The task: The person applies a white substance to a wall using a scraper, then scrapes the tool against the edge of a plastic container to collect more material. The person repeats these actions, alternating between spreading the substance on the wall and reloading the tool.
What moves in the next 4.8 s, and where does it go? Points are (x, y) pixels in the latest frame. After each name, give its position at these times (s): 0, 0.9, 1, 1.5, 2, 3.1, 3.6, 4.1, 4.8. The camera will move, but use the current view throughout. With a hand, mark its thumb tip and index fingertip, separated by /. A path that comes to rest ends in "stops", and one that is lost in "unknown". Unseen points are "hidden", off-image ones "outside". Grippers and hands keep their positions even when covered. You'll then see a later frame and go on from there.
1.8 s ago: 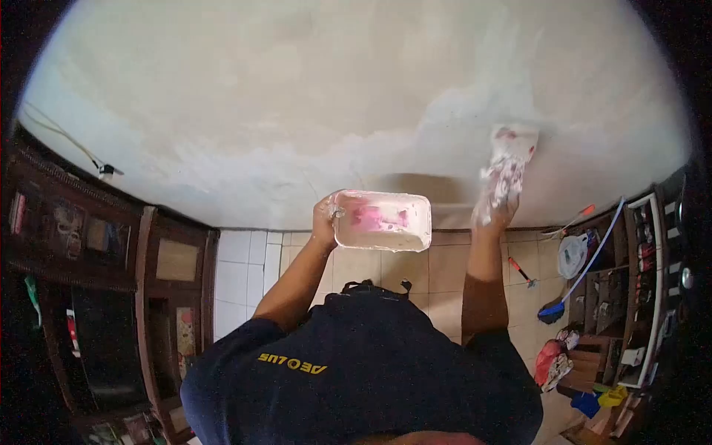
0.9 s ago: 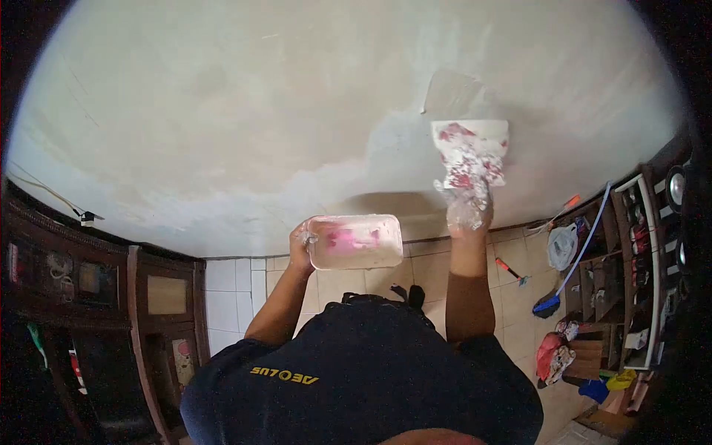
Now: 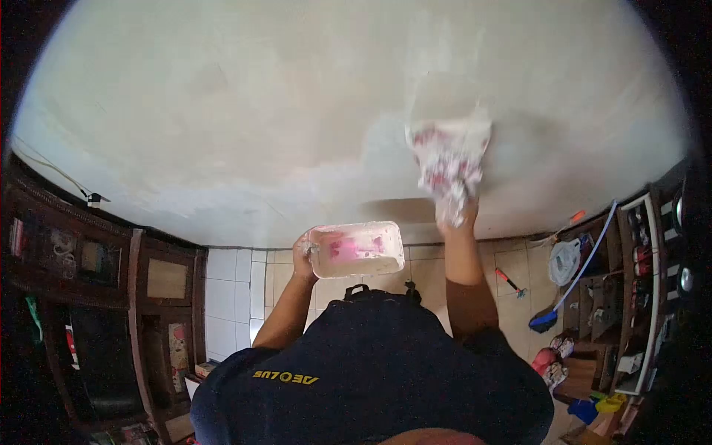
pink plastic container: (357, 249) (356, 249) (355, 250) (349, 251) (343, 246) (350, 252) (346, 250) (345, 252) (357, 253)
putty-covered wide scraper: (449, 150) (416, 209) (401, 237) (382, 252) (386, 239) (494, 112) (429, 186) (450, 103) (493, 103)
left hand: (312, 239)/(324, 229) (316, 236)/(327, 227) (314, 234)/(326, 227) (316, 238)/(326, 230) (313, 234)/(323, 227) (304, 235)/(318, 230) (300, 232)/(315, 227) (300, 237)/(315, 231) (309, 240)/(325, 233)
right hand: (459, 172)/(457, 159) (431, 238)/(424, 226) (415, 251)/(413, 237) (411, 269)/(400, 247) (404, 251)/(418, 234) (504, 151)/(502, 126) (442, 201)/(439, 194) (453, 121)/(455, 113) (498, 123)/(495, 114)

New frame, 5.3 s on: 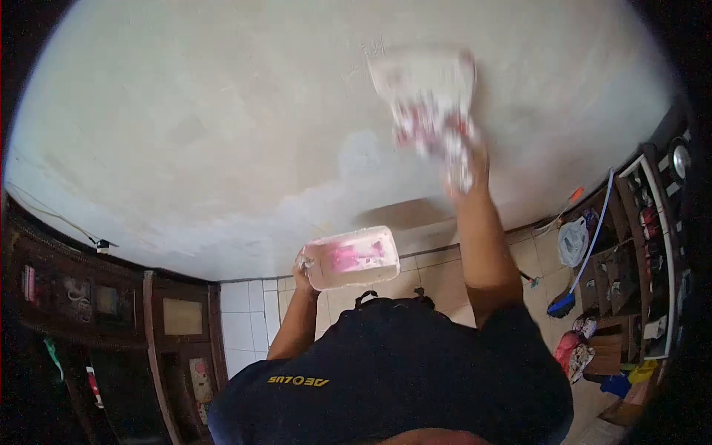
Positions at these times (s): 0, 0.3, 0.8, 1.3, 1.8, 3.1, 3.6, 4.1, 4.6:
putty-covered wide scraper: (427, 96) (391, 96) (439, 86) (414, 209) (425, 39) (426, 123) (413, 196) (441, 81) (446, 140)
right hand: (448, 126)/(439, 110) (404, 112)/(403, 107) (466, 107)/(456, 100) (431, 213)/(421, 209) (444, 57)/(438, 52) (443, 136)/(432, 127) (421, 206)/(421, 203) (456, 98)/(453, 95) (452, 172)/(444, 163)

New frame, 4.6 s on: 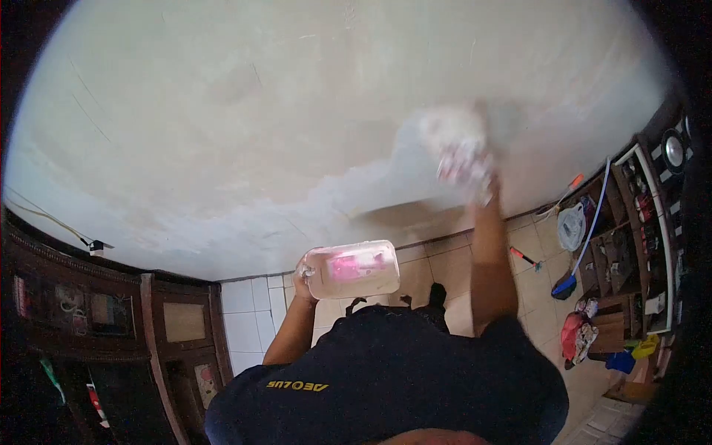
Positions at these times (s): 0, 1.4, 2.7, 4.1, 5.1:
putty-covered wide scraper: (456, 140) (435, 207) (454, 131) (442, 57) (427, 208)
right hand: (463, 177)/(453, 165) (457, 206)/(443, 203) (463, 141)/(465, 138) (458, 74)/(465, 76) (444, 219)/(436, 217)

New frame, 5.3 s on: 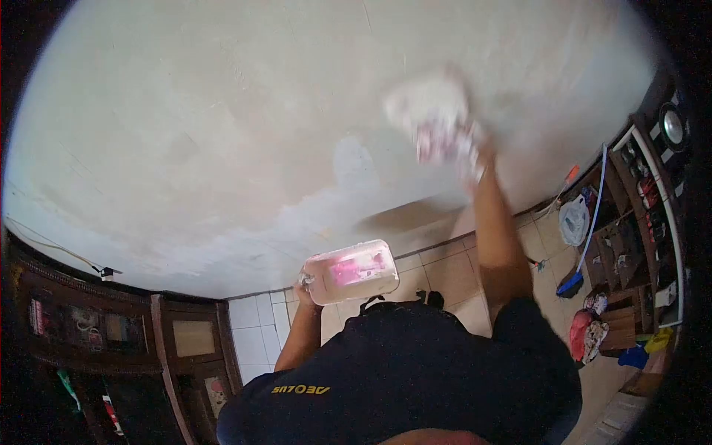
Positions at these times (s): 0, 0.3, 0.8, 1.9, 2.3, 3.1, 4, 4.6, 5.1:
putty-covered wide scraper: (432, 113) (395, 55) (413, 133) (461, 77) (443, 188) (433, 176) (447, 126) (419, 199) (381, 128)
right hand: (457, 122)/(441, 116) (414, 68)/(413, 67) (432, 139)/(423, 139) (475, 97)/(469, 92) (465, 189)/(451, 187) (448, 186)/(436, 181) (466, 139)/(458, 130) (438, 204)/(430, 199) (392, 135)/(393, 135)

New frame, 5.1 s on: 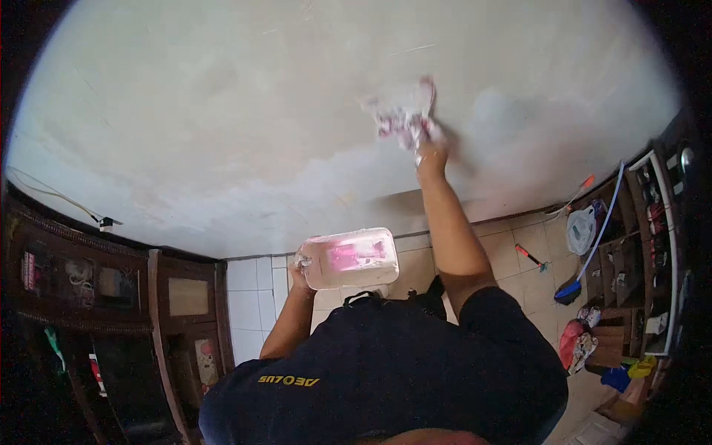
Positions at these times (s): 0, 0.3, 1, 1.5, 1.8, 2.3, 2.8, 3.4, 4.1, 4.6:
pink plastic container: (350, 258) (348, 258) (346, 255) (348, 248) (356, 252) (338, 262) (244, 300) (237, 303) (273, 294) (278, 290)
putty-covered wide scraper: (403, 111) (416, 195) (413, 193) (453, 218) (438, 220) (339, 260) (229, 305) (229, 308) (260, 302) (270, 297)
left hand: (294, 258)/(316, 241) (298, 255)/(314, 242) (296, 253)/(311, 240) (301, 253)/(311, 237) (308, 258)/(320, 244) (305, 254)/(315, 236) (216, 289)/(225, 275) (212, 293)/(217, 279) (242, 280)/(250, 273) (248, 277)/(254, 267)
right hand: (413, 122)/(414, 121) (428, 202)/(425, 200) (426, 203)/(424, 199) (469, 225)/(467, 218) (463, 208)/(455, 198) (353, 258)/(349, 249) (238, 305)/(235, 297) (236, 306)/(237, 298) (260, 289)/(260, 281) (274, 295)/(273, 285)

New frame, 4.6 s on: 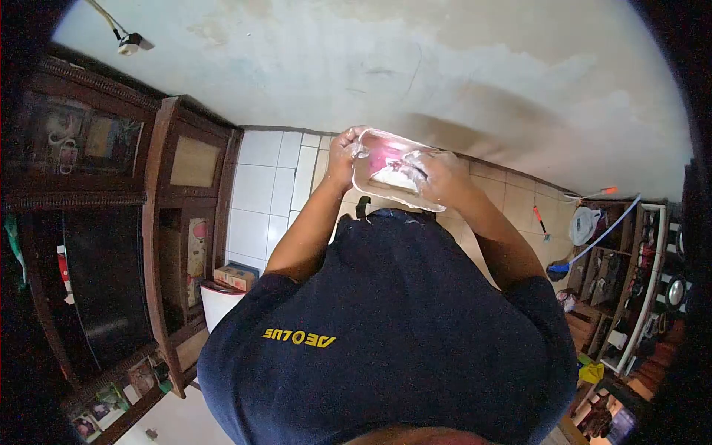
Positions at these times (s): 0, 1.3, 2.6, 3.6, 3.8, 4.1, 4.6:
pink plastic container: (400, 170) (378, 157) (379, 202) (377, 144) (379, 149) (370, 149) (365, 147)
putty-covered wide scraper: (399, 175) (419, 161) (482, 235) (453, 123) (474, 127) (493, 143) (469, 76)
left hand: (363, 144)/(372, 134) (330, 135)/(340, 127) (304, 220)/(324, 188) (321, 147)/(334, 129) (325, 141)/(339, 126) (319, 132)/(335, 123) (318, 134)/(334, 126)
right hand: (410, 171)/(409, 159) (457, 169)/(444, 159) (528, 242)/(532, 236) (462, 142)/(475, 134) (477, 145)/(487, 129) (495, 162)/(501, 143) (471, 84)/(472, 79)

